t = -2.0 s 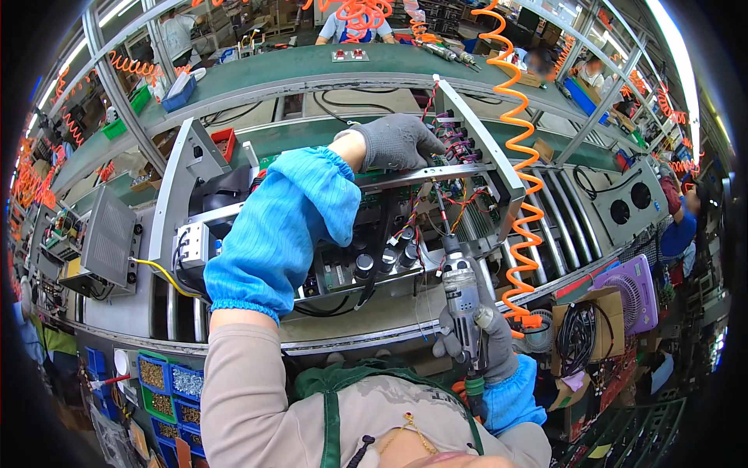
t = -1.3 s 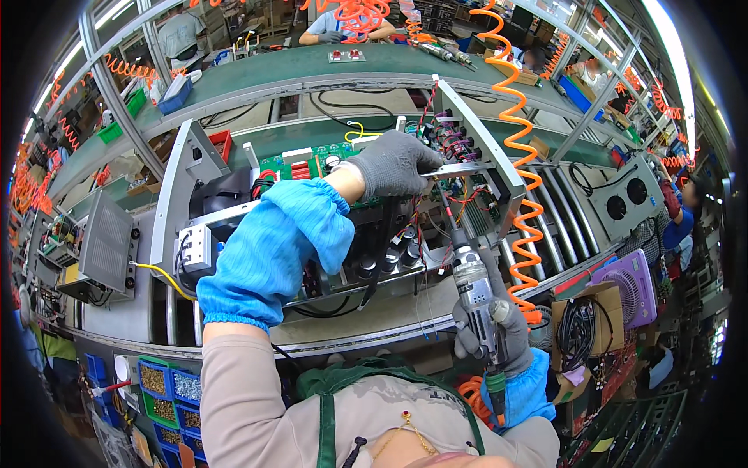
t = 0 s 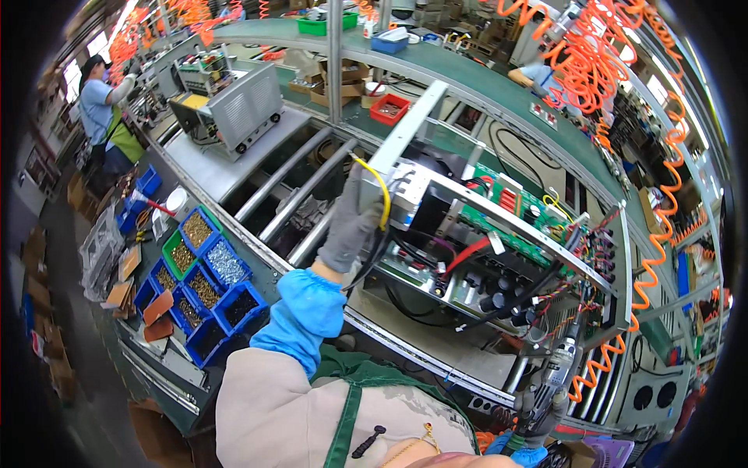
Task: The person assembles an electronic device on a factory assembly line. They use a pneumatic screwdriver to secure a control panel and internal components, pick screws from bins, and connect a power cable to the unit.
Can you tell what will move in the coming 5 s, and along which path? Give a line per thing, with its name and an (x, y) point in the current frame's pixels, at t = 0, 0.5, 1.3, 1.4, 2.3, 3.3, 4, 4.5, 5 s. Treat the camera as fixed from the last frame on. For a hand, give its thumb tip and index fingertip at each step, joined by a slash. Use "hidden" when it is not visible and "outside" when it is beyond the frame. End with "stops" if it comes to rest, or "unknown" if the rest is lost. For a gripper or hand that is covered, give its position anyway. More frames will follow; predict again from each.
pneumatic screwdriver: (556, 372) (465, 369) (427, 350) (429, 351) (401, 332) (392, 329) (420, 360) (480, 342) (464, 337)
brass screw: hidden hidden hidden hidden (339, 247) (335, 241) (367, 248) (489, 211) (484, 218)
left hand: (380, 211)/(360, 166) (346, 253)/(336, 230) (212, 291)/(211, 289) (212, 292)/(210, 291) (325, 244)/(341, 245) (257, 240)/(258, 234) (221, 258)/(218, 260) (374, 119)/(387, 119) (476, 155)/(474, 156)
right hand: (564, 391)/(557, 369) (478, 375)/(467, 357) (426, 375)/(427, 354) (427, 375)/(429, 353) (396, 367)/(410, 309) (393, 360)/(397, 301) (417, 411)/(427, 329) (473, 372)/(497, 313) (452, 362)/(483, 314)

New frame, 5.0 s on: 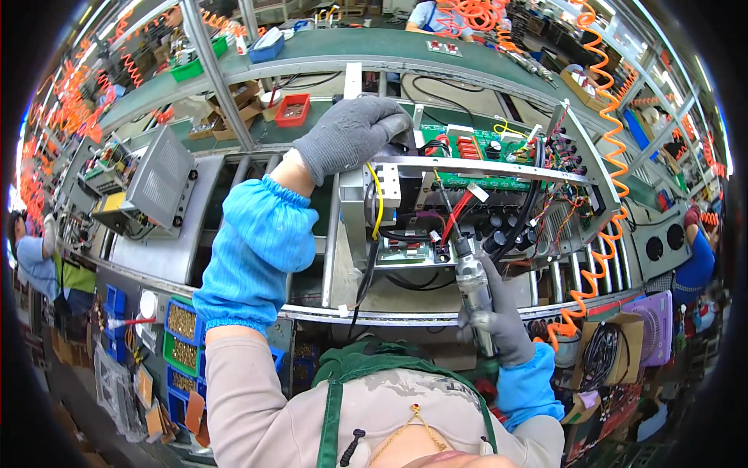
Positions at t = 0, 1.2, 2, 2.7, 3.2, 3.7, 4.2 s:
pneumatic screwdriver: (473, 290) (455, 294) (455, 297) (454, 294) (465, 327) (516, 351) hidden
open metal chassis with circuit boards: (467, 187) (467, 187) (467, 187) (467, 187) (467, 187) (454, 195) (451, 188)
left hand: (402, 121)/(400, 122) (435, 157)/(426, 153) (418, 155)/(433, 157) (417, 156)/(432, 162) (422, 142)/(429, 144) (376, 91)/(380, 81) (354, 132)/(359, 120)
right hand: (477, 320)/(478, 260) (471, 315)/(466, 262) (473, 322)/(472, 264) (453, 322)/(468, 262) (462, 367)/(476, 300) (517, 356)/(520, 355) (504, 322)/(508, 324)

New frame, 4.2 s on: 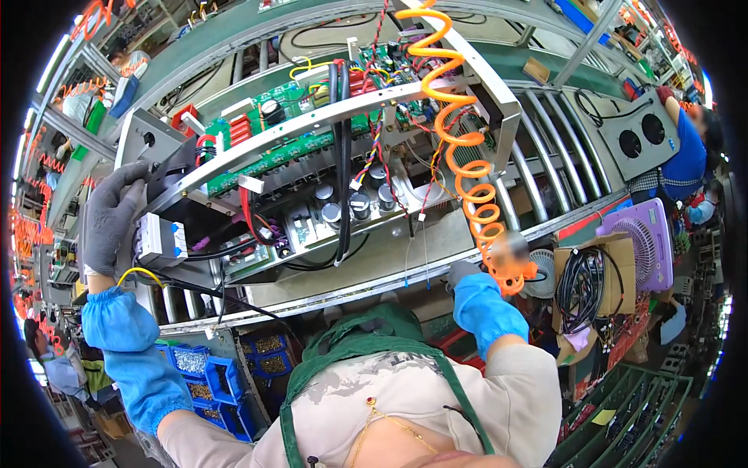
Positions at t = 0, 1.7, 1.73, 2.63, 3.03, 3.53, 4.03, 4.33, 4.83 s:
open metal chassis with circuit boards: (298, 158) (274, 169) (274, 167) (249, 164) (209, 197) (208, 223) (217, 213) (208, 222) (202, 239)
left hand: (136, 188)/(142, 169) (114, 207)/(118, 188) (113, 206)/(117, 188) (111, 208)/(116, 196) (104, 267)/(114, 258) (122, 306)/(138, 275) (126, 342)/(139, 316) (137, 372)/(141, 338) (158, 395)/(160, 366)
right hand: (448, 271)/(455, 271) (476, 112)/(483, 94) (486, 123)/(487, 105) (417, 44)/(468, 19) (349, 15)/outside (286, 385)/(254, 350) (275, 368)/(257, 387) (283, 372)/(269, 397) (295, 377)/(279, 399)

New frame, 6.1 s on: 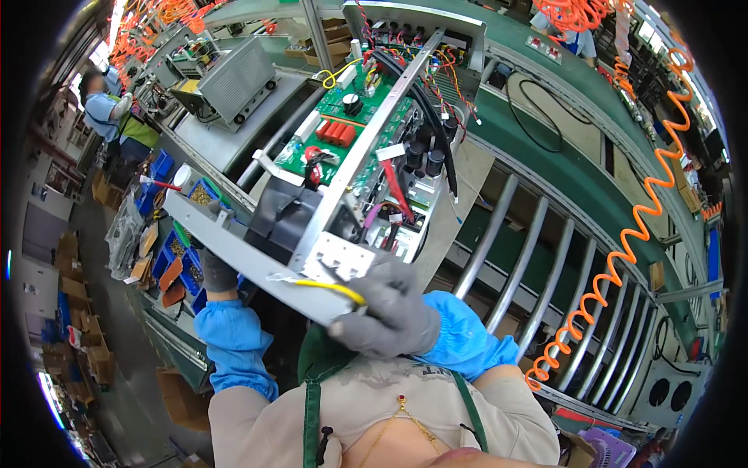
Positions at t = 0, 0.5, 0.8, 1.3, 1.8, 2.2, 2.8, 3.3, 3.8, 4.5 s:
open metal chassis with circuit boards: (345, 164) (371, 140) (373, 139) (417, 143) (423, 142) (407, 130) (376, 99) (398, 117) (366, 130) (374, 137)
flat beige pallet board: (450, 205) (450, 205) (450, 205) (289, 172) (333, 166) (352, 170) (326, 139) (297, 128) (297, 128) (318, 203)
left hand: (205, 226)/(218, 210) (302, 222)/(286, 194) (306, 227)/(284, 195) (287, 187)/(288, 186) (278, 201)/(273, 199) (279, 206)/(278, 205) (375, 107)/(382, 90) (401, 67)/(404, 64) (299, 101)/(300, 88) (280, 185)/(278, 186)
right hand: (334, 318)/(320, 330) (470, 244)/(511, 195) (487, 252)/(530, 203) (573, 273)/(589, 252) (587, 315)/(587, 287) (423, 343)/(443, 336) (346, 273)/(379, 279) (374, 293)/(402, 310) (395, 317)/(411, 313) (399, 312)/(406, 313)

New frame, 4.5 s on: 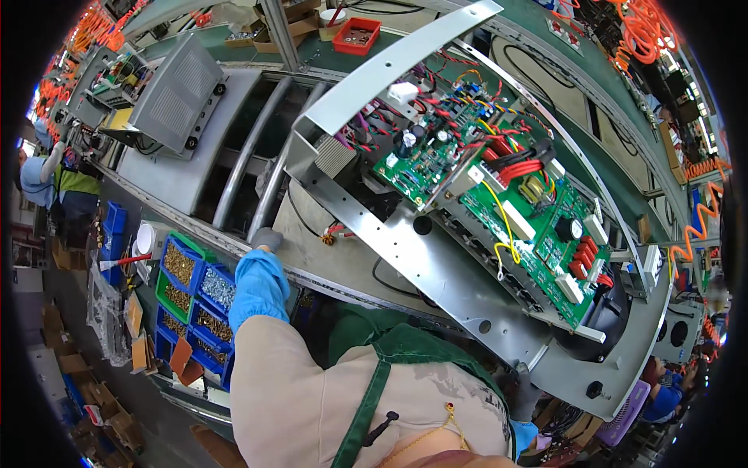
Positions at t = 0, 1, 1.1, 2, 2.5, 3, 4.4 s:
open metal chassis with circuit boards: (491, 216) (505, 188) (512, 186) (555, 218) stops
flat beige pallet board: (345, 252) (413, 270) (417, 275) (423, 270) stops
left hand: (277, 237)/(272, 236) (310, 222)/(309, 221) (314, 220)/(313, 218) (407, 285)/(429, 262) (447, 302)/(451, 271) (464, 326)/(456, 305) (519, 356)/(521, 344)
right hand: (521, 367)/(521, 363) (543, 314)/(551, 308) (540, 316)/(550, 308) (478, 400)/(481, 396) (566, 420)/(563, 420) (561, 401)/(564, 407) (606, 453)/(610, 463)

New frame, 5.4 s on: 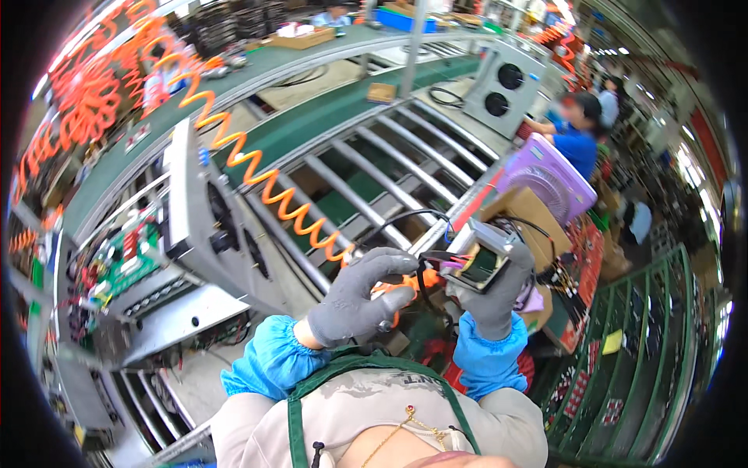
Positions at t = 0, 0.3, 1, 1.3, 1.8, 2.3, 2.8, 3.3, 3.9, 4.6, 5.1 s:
small transformer with wire leads: (479, 260) (372, 288) (176, 371) (213, 389) (217, 358) (229, 326) (230, 292) (234, 293) stops
left hand: (408, 297)/(415, 264) (296, 313)/(305, 287) (192, 399)/(170, 356) (219, 415)/(207, 373) (218, 387)/(209, 344) (226, 356)/(211, 311) (241, 309)/(227, 274) (239, 316)/(226, 275) (247, 304)/(232, 270) (175, 372)/(172, 366) (274, 370)/(275, 357)
right hand: (446, 275)/(496, 244) (412, 267)/(378, 250) (183, 365)/(176, 350) (212, 345)/(215, 342) (230, 330)/(247, 323) (255, 299)/(257, 283) (238, 302)/(239, 272) (273, 298)/(283, 279) (295, 326)/(297, 308) (397, 338)/(402, 335) (385, 328)/(392, 316)

